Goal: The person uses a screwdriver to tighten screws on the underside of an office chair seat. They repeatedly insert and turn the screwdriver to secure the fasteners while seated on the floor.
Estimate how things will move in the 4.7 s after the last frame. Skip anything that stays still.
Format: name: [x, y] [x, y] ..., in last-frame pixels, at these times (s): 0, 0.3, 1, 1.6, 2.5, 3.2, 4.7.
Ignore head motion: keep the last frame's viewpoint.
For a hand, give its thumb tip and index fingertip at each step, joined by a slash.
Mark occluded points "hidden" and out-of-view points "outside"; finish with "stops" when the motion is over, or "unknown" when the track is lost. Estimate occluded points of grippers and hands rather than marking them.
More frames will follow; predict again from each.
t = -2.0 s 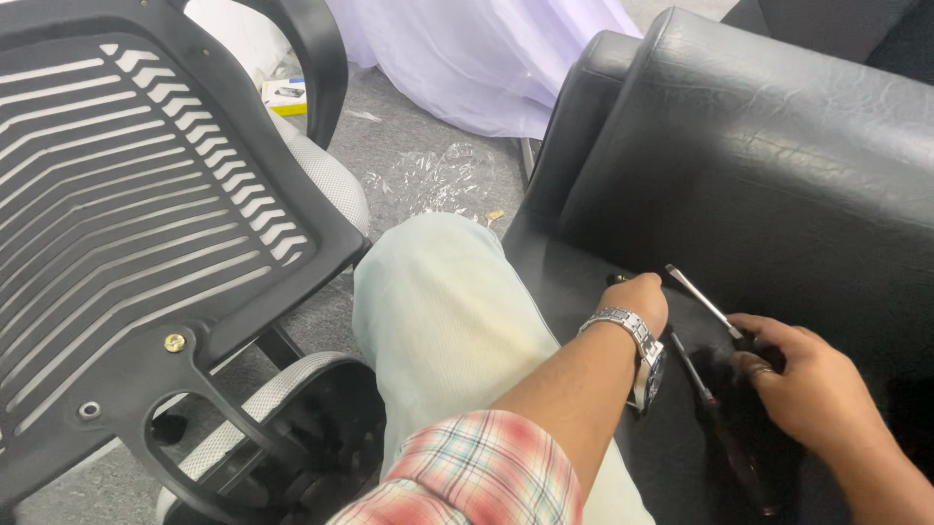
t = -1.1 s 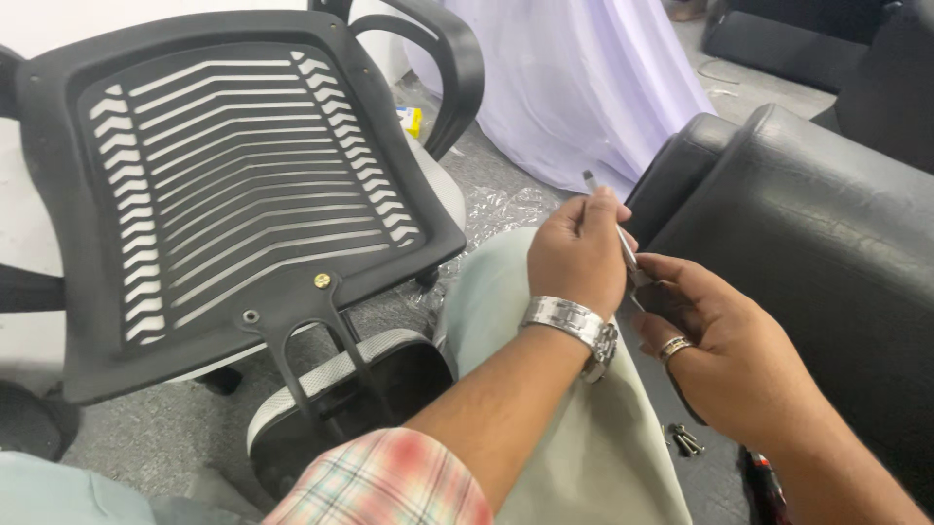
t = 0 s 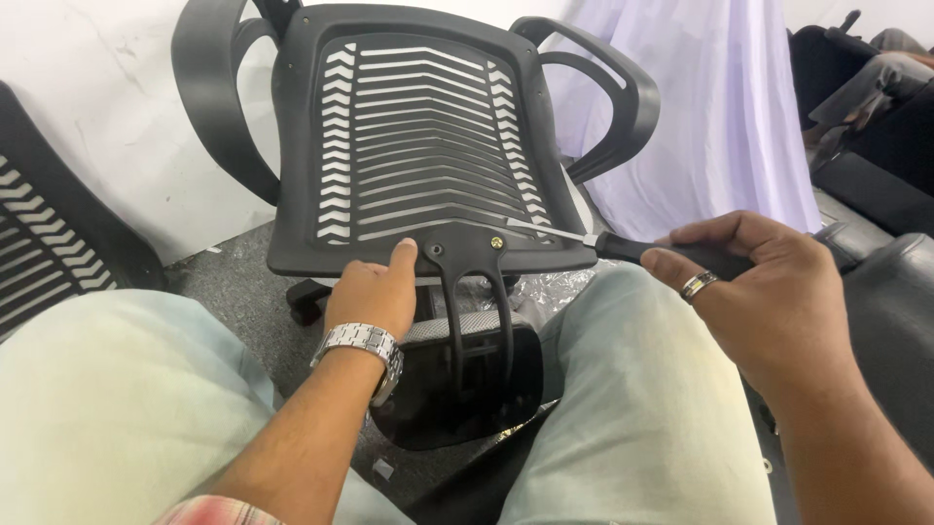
black-handled flathead screwdriver: [616, 246] [593, 230] [573, 229] [582, 228] [564, 220] [570, 209] [576, 192]
left hand: [407, 241]/[391, 284] [452, 261]/[433, 305] [457, 226]/[468, 262] [455, 225]/[456, 249] [452, 226]/[456, 242] [456, 237]/[457, 249] [455, 239]/[452, 258]
right hand: [651, 262]/[676, 255] [606, 226]/[642, 203] [570, 253]/[612, 211] [575, 254]/[597, 202] [565, 231]/[561, 169] [558, 231]/[551, 167] [678, 51]/[651, 111]

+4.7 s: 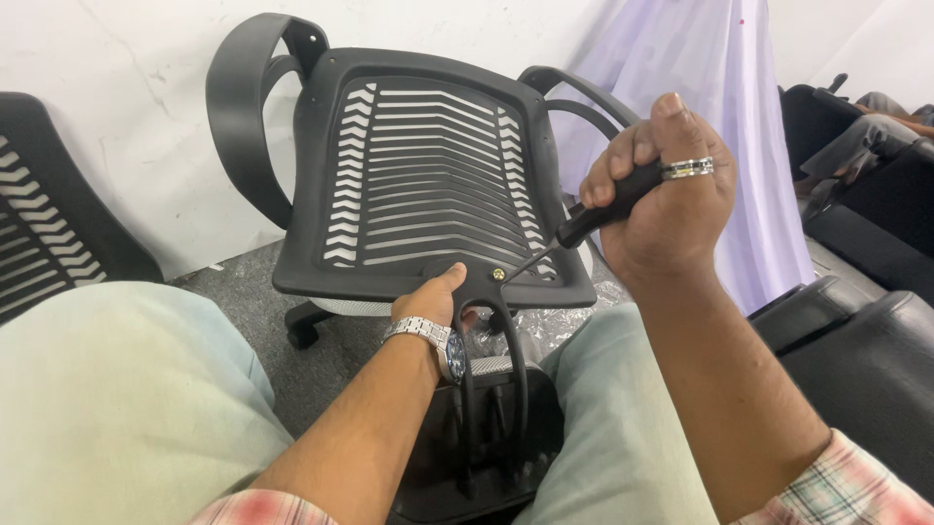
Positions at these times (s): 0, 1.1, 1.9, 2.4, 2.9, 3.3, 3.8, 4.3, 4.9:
black-handled flathead screwdriver: [581, 226] [565, 226] [553, 222] [553, 230] [560, 227] [560, 226] [569, 232] [554, 224] [539, 233]
right hand: [679, 105]/[654, 156] [608, 146]/[618, 164] [539, 233]/[577, 188] [572, 222]/[586, 184] [560, 192]/[613, 162] [615, 184]/[602, 159] [594, 185]/[637, 168] [597, 183]/[574, 136] [573, 213]/[548, 197]

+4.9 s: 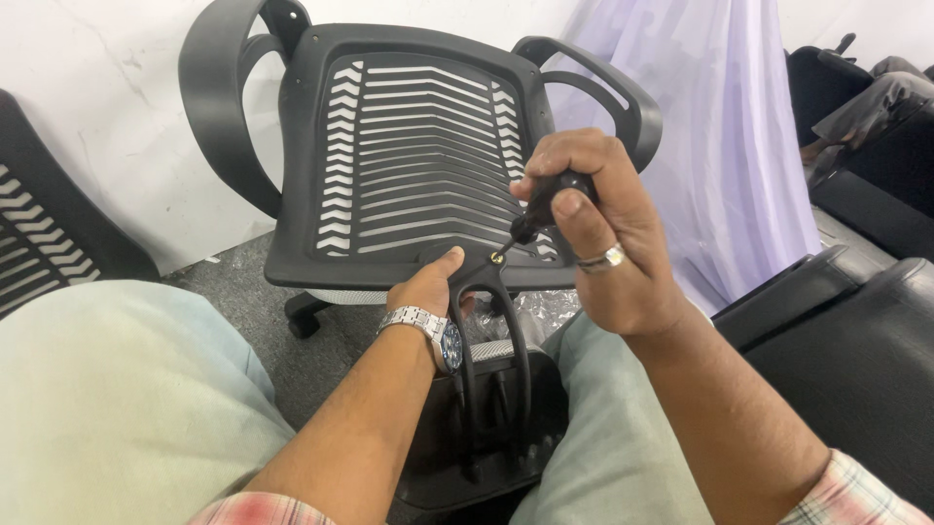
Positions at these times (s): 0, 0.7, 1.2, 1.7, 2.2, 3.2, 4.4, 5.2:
black-handled flathead screwdriver: [534, 219] [550, 221] [554, 208] [561, 207] [553, 212] stops
right hand: [569, 197]/[542, 181] [563, 190]/[575, 177] [619, 169]/[596, 125] [628, 153]/[608, 137] [573, 170]/[601, 136] [595, 180]/[620, 152] [631, 174]/[607, 125] [621, 175]/[608, 140]

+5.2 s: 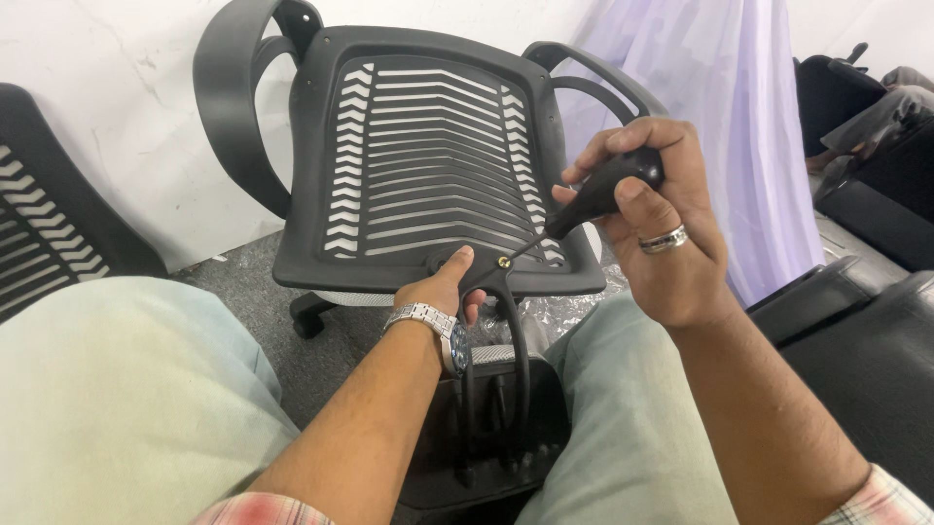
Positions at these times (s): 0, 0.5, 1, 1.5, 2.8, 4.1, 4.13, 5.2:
right hand: [635, 179]/[622, 144] [561, 174]/[584, 161] [631, 173]/[602, 120] [600, 173]/[598, 155] [591, 171]/[595, 118] [577, 199]/[603, 159] [579, 200]/[605, 159] [633, 177]/[613, 138]

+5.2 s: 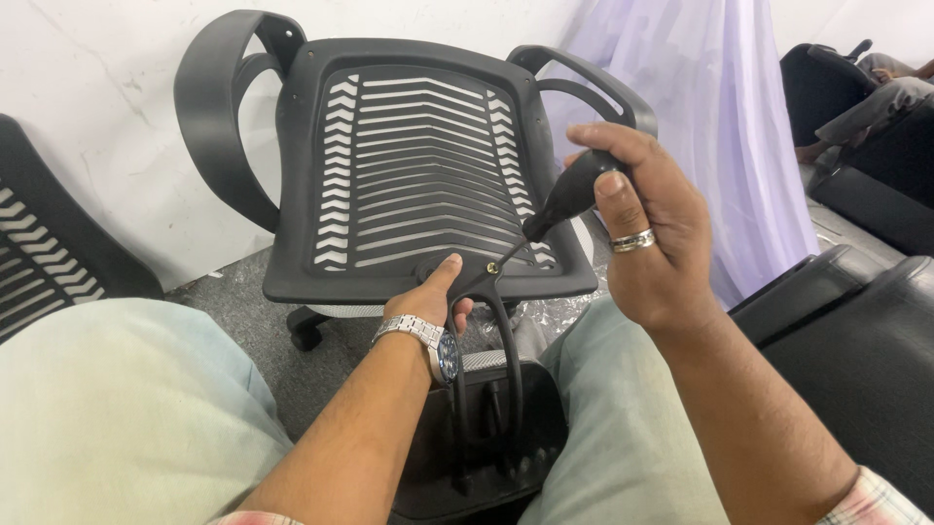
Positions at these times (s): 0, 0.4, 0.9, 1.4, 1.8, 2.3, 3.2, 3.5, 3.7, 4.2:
right hand: [607, 183]/[586, 146] [569, 183]/[589, 144] [614, 173]/[587, 128] [570, 187]/[597, 153] [601, 180]/[595, 150] [590, 174]/[627, 151] [564, 193]/[596, 157] [582, 215]/[589, 179] [564, 199]/[597, 172] [573, 197]/[591, 155]

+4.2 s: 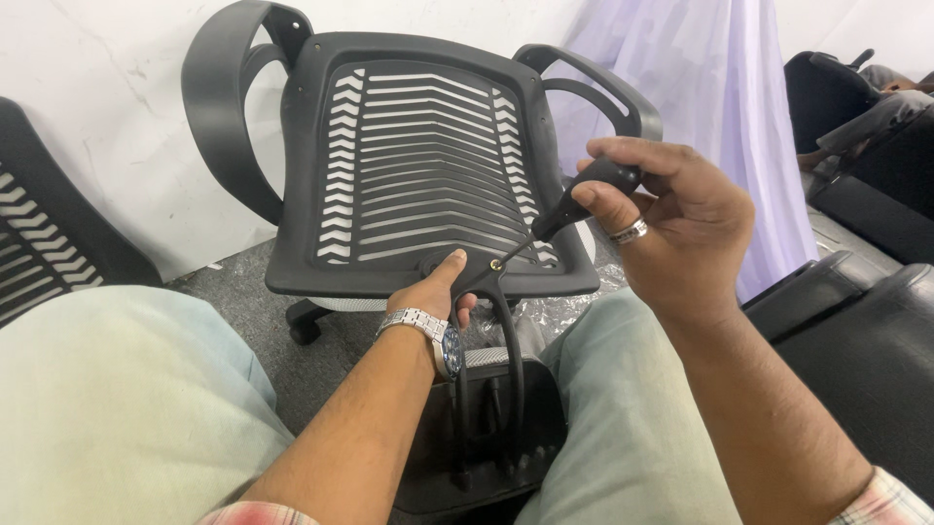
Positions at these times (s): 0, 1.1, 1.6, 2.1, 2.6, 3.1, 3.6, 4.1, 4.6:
right hand: [582, 189]/[602, 146] [578, 175]/[591, 123] [588, 192]/[603, 157] [569, 198]/[615, 168] [601, 180]/[619, 160] [575, 179]/[619, 155] [599, 200]/[594, 151] [577, 184]/[612, 155] [574, 182]/[598, 152]

